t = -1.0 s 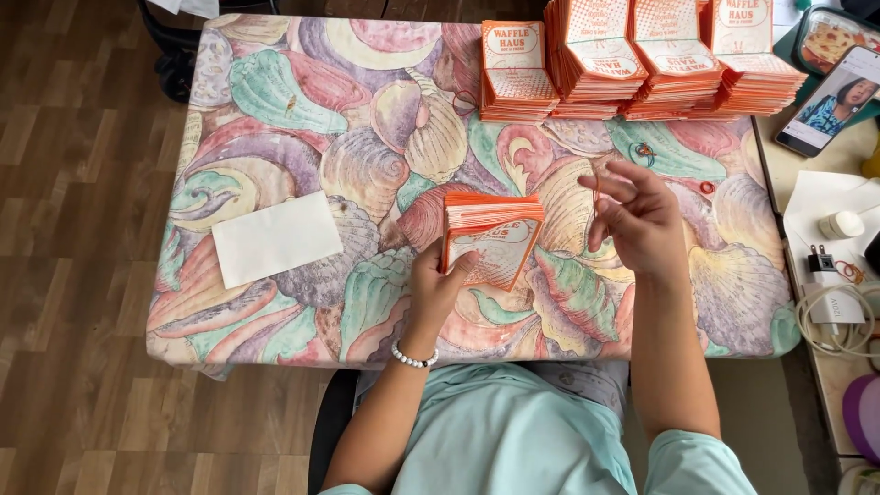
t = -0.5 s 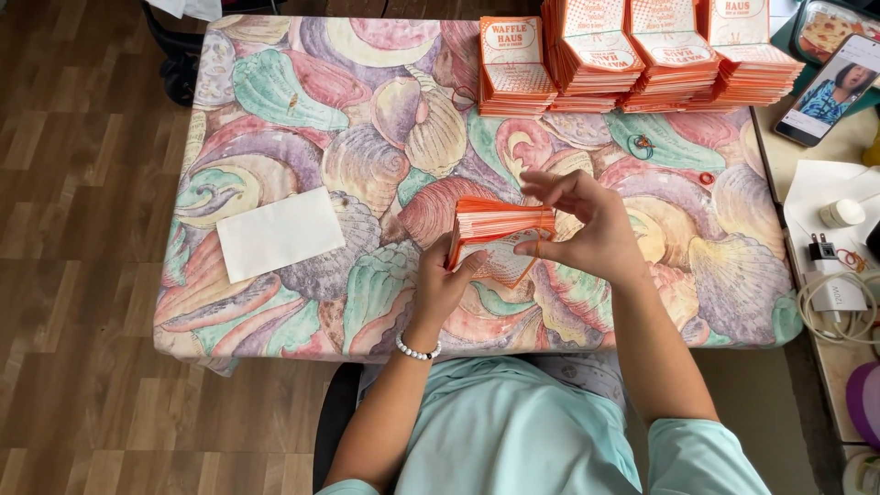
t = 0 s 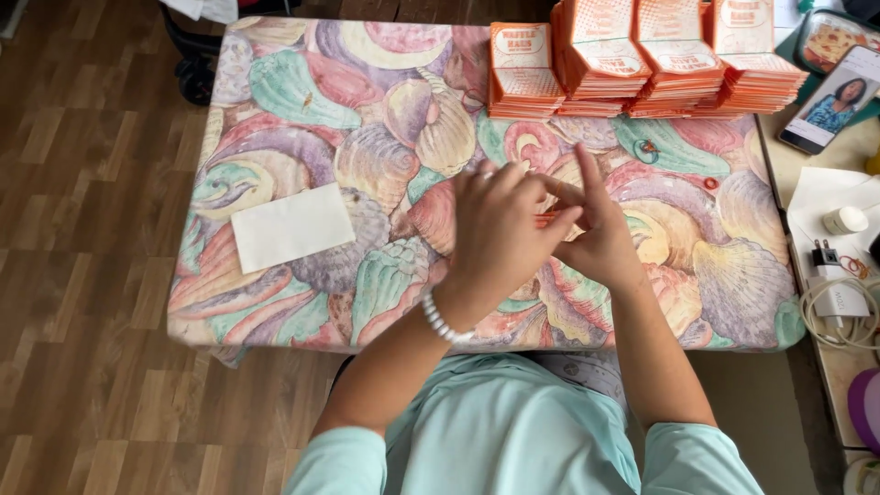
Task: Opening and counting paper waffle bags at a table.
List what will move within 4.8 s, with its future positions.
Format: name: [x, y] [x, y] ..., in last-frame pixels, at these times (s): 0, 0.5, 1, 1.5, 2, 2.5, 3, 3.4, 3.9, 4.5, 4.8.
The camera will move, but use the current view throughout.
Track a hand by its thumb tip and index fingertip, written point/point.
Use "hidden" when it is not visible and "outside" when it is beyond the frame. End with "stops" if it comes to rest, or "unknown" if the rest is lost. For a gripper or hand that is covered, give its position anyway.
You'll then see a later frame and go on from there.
stack of orange and white waffle bags: [547, 221] [513, 239] [510, 247] [512, 247] [513, 242] [508, 242] [512, 244] [520, 236] [450, 112] [445, 68] [444, 54]
left hand: [581, 210]/[543, 203] [459, 178]/[464, 208] [448, 200]/[464, 177] [461, 214]/[481, 206] [502, 241]/[492, 222] [490, 234]/[480, 234] [489, 242]/[489, 213] [504, 247]/[489, 222] [424, 107]/[424, 131] [425, 22]/[392, 14] [464, 97]/[390, 59]
right hand: [534, 233]/[587, 146] [544, 232]/[595, 148] [542, 240]/[582, 160] [546, 243]/[564, 183] [531, 239]/[570, 170] [527, 245]/[553, 190] [516, 258]/[527, 233] [516, 263]/[520, 249] [526, 206]/[534, 176] [529, 190]/[543, 163] [491, 107]/[575, 70]

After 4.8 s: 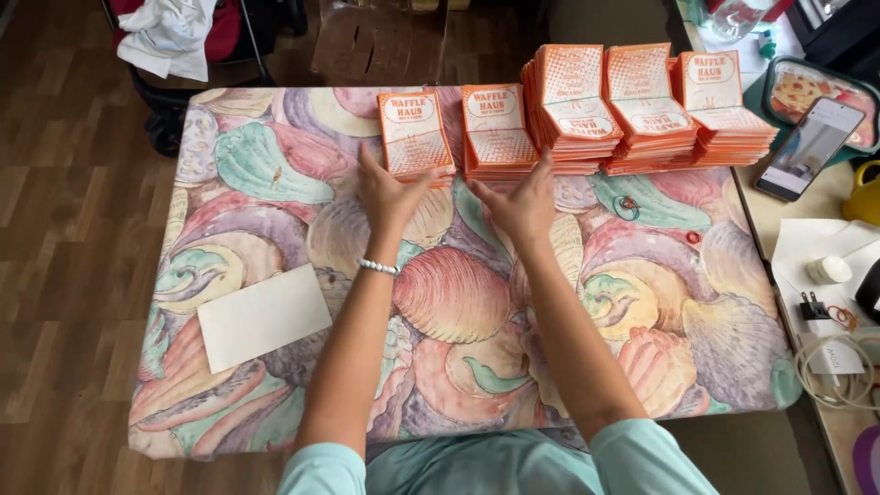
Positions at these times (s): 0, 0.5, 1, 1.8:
stack of orange and white waffle bags: [498, 132] [497, 132] [520, 196] [511, 213]
left hand: [439, 175]/[360, 140] [423, 185]/[414, 161] [420, 194]/[394, 148] [507, 230]/[503, 211]
right hand: [468, 184]/[550, 144] [468, 177]/[528, 149] [521, 247]/[569, 205] [526, 237]/[560, 210]

